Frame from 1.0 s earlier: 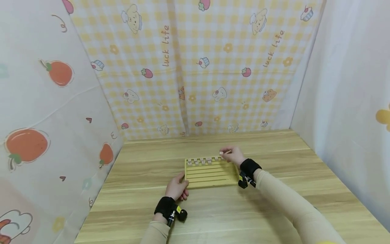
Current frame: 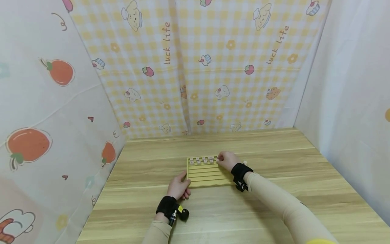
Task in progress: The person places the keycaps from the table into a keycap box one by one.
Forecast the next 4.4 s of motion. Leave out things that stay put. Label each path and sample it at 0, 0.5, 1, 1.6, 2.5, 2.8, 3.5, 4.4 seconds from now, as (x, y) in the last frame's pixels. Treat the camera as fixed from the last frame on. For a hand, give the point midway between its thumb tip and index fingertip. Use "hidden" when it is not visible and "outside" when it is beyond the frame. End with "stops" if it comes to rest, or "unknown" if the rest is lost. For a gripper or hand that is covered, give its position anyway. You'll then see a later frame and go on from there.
small pale pink keycap: (245, 162) (245, 162) hidden hidden hidden (244, 161) (230, 151) (227, 158)
right hand: (216, 162) (216, 162) (218, 162) (219, 160) (241, 164) (241, 164) (228, 152) (225, 159)

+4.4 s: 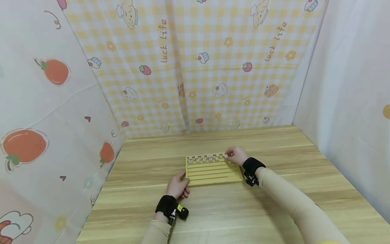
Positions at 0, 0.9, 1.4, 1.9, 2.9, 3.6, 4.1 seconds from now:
small pale pink keycap: hidden hidden hidden hidden (241, 164) (240, 154) (236, 151)
right hand: (224, 157) (221, 159) (222, 159) (223, 159) (238, 167) (237, 152) (235, 151)

